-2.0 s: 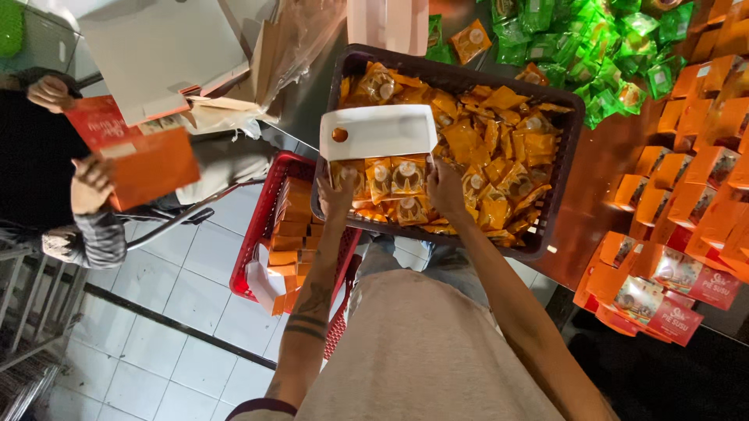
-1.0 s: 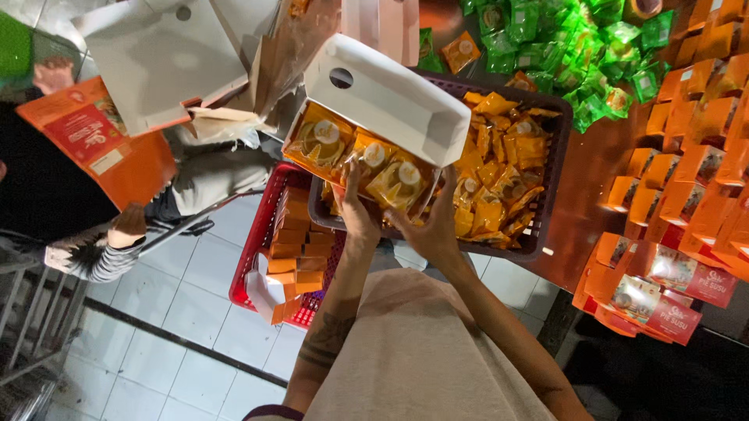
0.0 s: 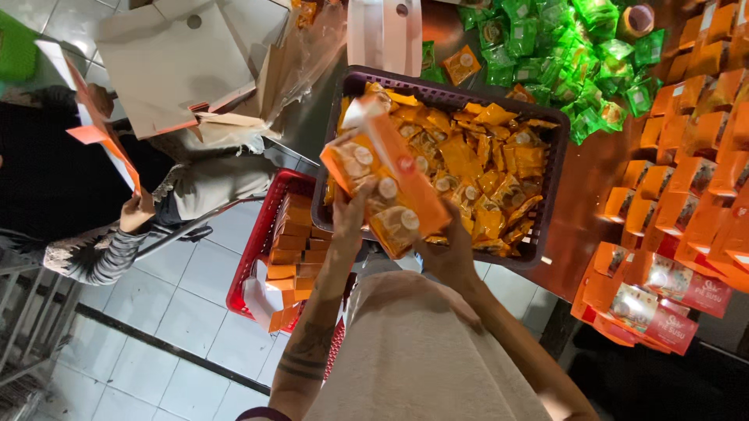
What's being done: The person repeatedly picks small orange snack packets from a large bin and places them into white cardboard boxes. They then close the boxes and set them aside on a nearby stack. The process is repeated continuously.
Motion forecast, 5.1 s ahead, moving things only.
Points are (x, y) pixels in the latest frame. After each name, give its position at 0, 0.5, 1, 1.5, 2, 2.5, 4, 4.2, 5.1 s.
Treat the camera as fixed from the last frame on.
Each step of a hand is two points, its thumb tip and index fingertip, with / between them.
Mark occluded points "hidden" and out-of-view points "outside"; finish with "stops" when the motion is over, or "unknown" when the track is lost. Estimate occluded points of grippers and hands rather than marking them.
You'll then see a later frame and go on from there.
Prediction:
orange Pie Susu box with white interior: (384, 178) (381, 178) (406, 175) (507, 223) (689, 344) (703, 333) stops
orange Pie Susu box with white interior: (385, 35) (385, 35) (385, 35) (385, 35) (385, 35) (385, 35) (385, 17) outside (604, 223)
left hand: (380, 182)/(352, 173) (357, 175)/(360, 166) (374, 158)/(386, 171) (501, 219)/(459, 184) (642, 334)/(620, 291) (593, 314)/(569, 274) (354, 12)/outside (345, 10)/outside (517, 291)/(524, 262)
right hand: (413, 244)/(435, 207) (415, 269)/(405, 214) (424, 253)/(427, 214) (516, 335)/(554, 265) (668, 355)/(728, 350) (707, 327)/outside (520, 271)/(535, 263) (529, 264)/(543, 255) (629, 270)/(652, 262)

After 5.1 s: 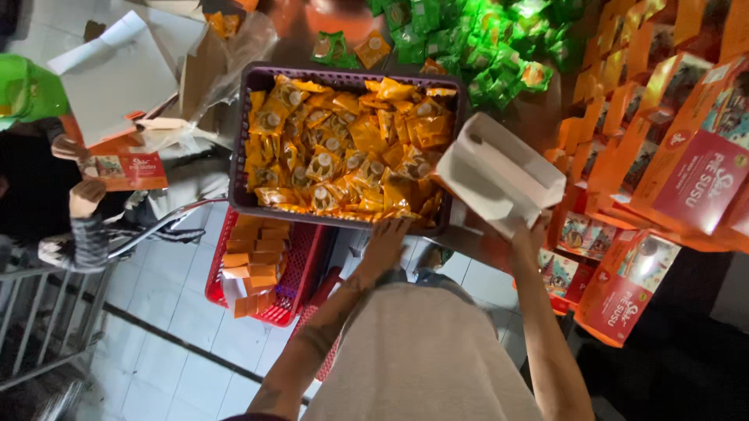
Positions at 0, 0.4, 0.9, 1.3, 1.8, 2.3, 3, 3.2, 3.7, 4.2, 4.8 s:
orange Pie Susu box with white interior: (500, 175) (453, 176) (417, 193) (413, 181) stops
bunch of orange snack packets: hidden hidden hidden hidden (303, 136) (313, 138) (322, 114) (338, 121) (362, 175) (394, 202) (378, 201)
left hand: (410, 252)/(414, 221) (387, 233)/(393, 223) (355, 174)/(356, 151) (350, 152)/(347, 145) (286, 125)/(294, 116) (284, 135)/(318, 125) (304, 125)/(309, 128) (317, 128)/(323, 132) (355, 189)/(348, 167) (369, 186)/(385, 196) (384, 194)/(379, 198)
right hand: (513, 218)/(543, 209) (476, 201)/(493, 198) (435, 205)/(466, 191) (392, 140)/(397, 131) (334, 131)/(342, 106) (295, 150)/(288, 149) (325, 136)/(327, 133) (348, 142)/(350, 138) (382, 194)/(387, 186) (385, 197)/(394, 199) (376, 206)/(391, 209)

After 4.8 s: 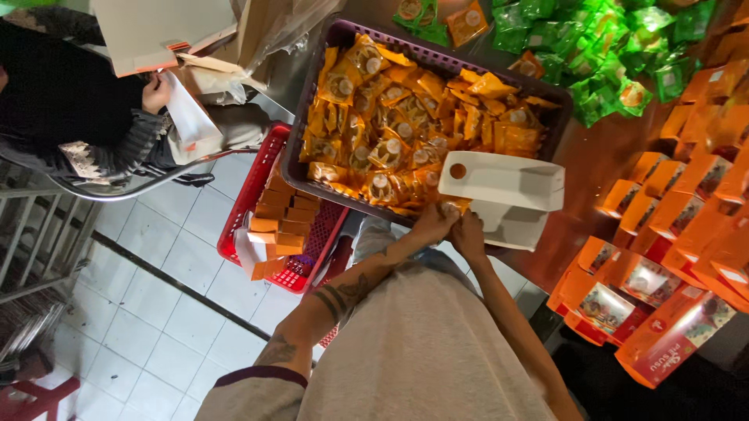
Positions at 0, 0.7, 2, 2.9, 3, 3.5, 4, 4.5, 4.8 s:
bunch of orange snack packets: hidden hidden (317, 154) (366, 163) (388, 174) (498, 225) (494, 221) stops
left hand: (474, 211)/(455, 206) (372, 155)/(356, 138) (294, 129)/(323, 142) (329, 137)/(367, 147) (357, 146)/(399, 157) (461, 202)/(434, 184) (434, 197)/(416, 184) (410, 143)/(385, 122) (404, 131)/(385, 124)
right hand: (452, 215)/(464, 219) (320, 104)/(344, 101) (310, 111)/(317, 104) (378, 133)/(377, 132) (394, 154)/(398, 144) (498, 223)/(507, 226) (500, 212)/(518, 210) (477, 93)/(489, 70) (481, 86)/(480, 90)

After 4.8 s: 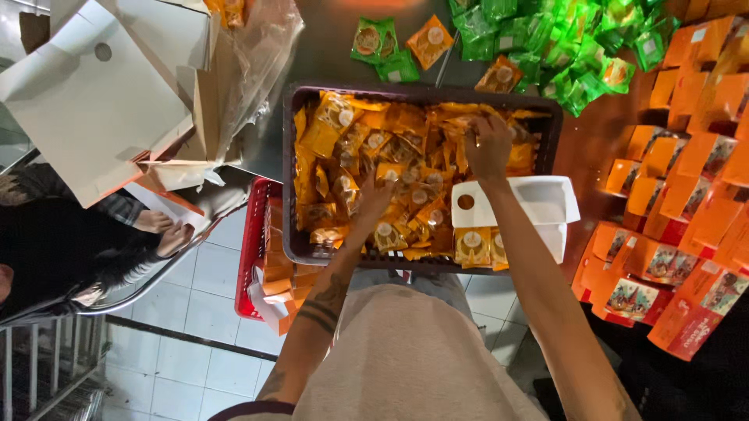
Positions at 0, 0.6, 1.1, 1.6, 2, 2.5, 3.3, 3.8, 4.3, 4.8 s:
orange Pie Susu box with white interior: (514, 222) (514, 222) (514, 222) (514, 222) (514, 222) (514, 222) (514, 224) (576, 275) (598, 298) (580, 298)
bunch of orange snack packets: (473, 247) (473, 247) (473, 247) (473, 247) (473, 247) (473, 247) (473, 245) (490, 269) hidden hidden
bunch of orange snack packets: (500, 249) (500, 249) (500, 249) (500, 249) (500, 249) (500, 249) (508, 244) (541, 295) hidden hidden
bunch of orange snack packets: (389, 175) (353, 183) (414, 183) (500, 252) (552, 276) (571, 268) (547, 243) (598, 325) hidden hidden
left hand: (399, 185)/(376, 174) (372, 165)/(380, 165) (374, 176)/(393, 175) (481, 226)/(506, 225) (539, 273)/(551, 278) (523, 261)/(490, 239) (493, 244)/(450, 234) (474, 320)/(500, 256) (576, 299)/(573, 258) (571, 278)/(548, 244)
right hand: (470, 128)/(470, 133) (453, 151)/(462, 144) (452, 197)/(452, 193) (516, 292)/(512, 293) (513, 326)/(542, 283) (556, 276)/(566, 285) (562, 246)/(565, 233) (604, 344)/(598, 297) (615, 363)/(659, 319) (592, 375)/(630, 344)

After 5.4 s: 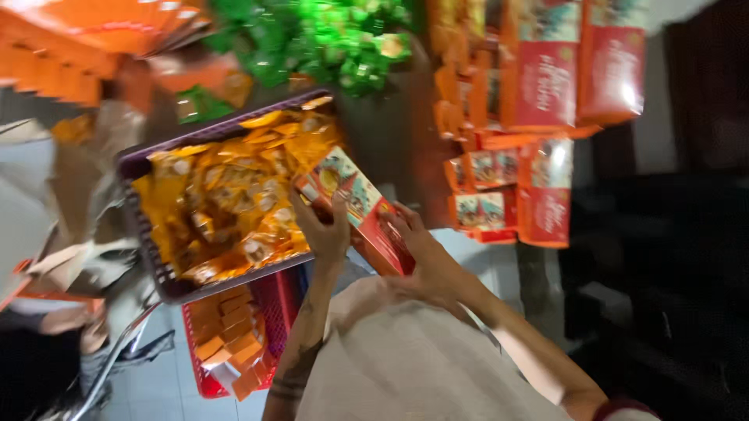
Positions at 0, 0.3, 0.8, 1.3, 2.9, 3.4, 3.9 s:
orange Pie Susu box with white interior: (357, 210) (462, 210) (502, 200) (502, 200) hidden hidden hidden
stack of nested orange boxes: (129, 23) (129, 23) (129, 23) (129, 23) (166, 29) (172, 37) (168, 38)
left hand: (343, 201)/(298, 189) (414, 224)/(391, 197) (382, 235)/(366, 211) (307, 238)/(302, 224) (161, 71)/(156, 78) (144, 80)/(138, 79) (158, 100)/(141, 82)
right hand: (380, 290)/(381, 217) (449, 237)/(464, 195) (464, 214)/(491, 193) (334, 236)/(333, 205) unknown

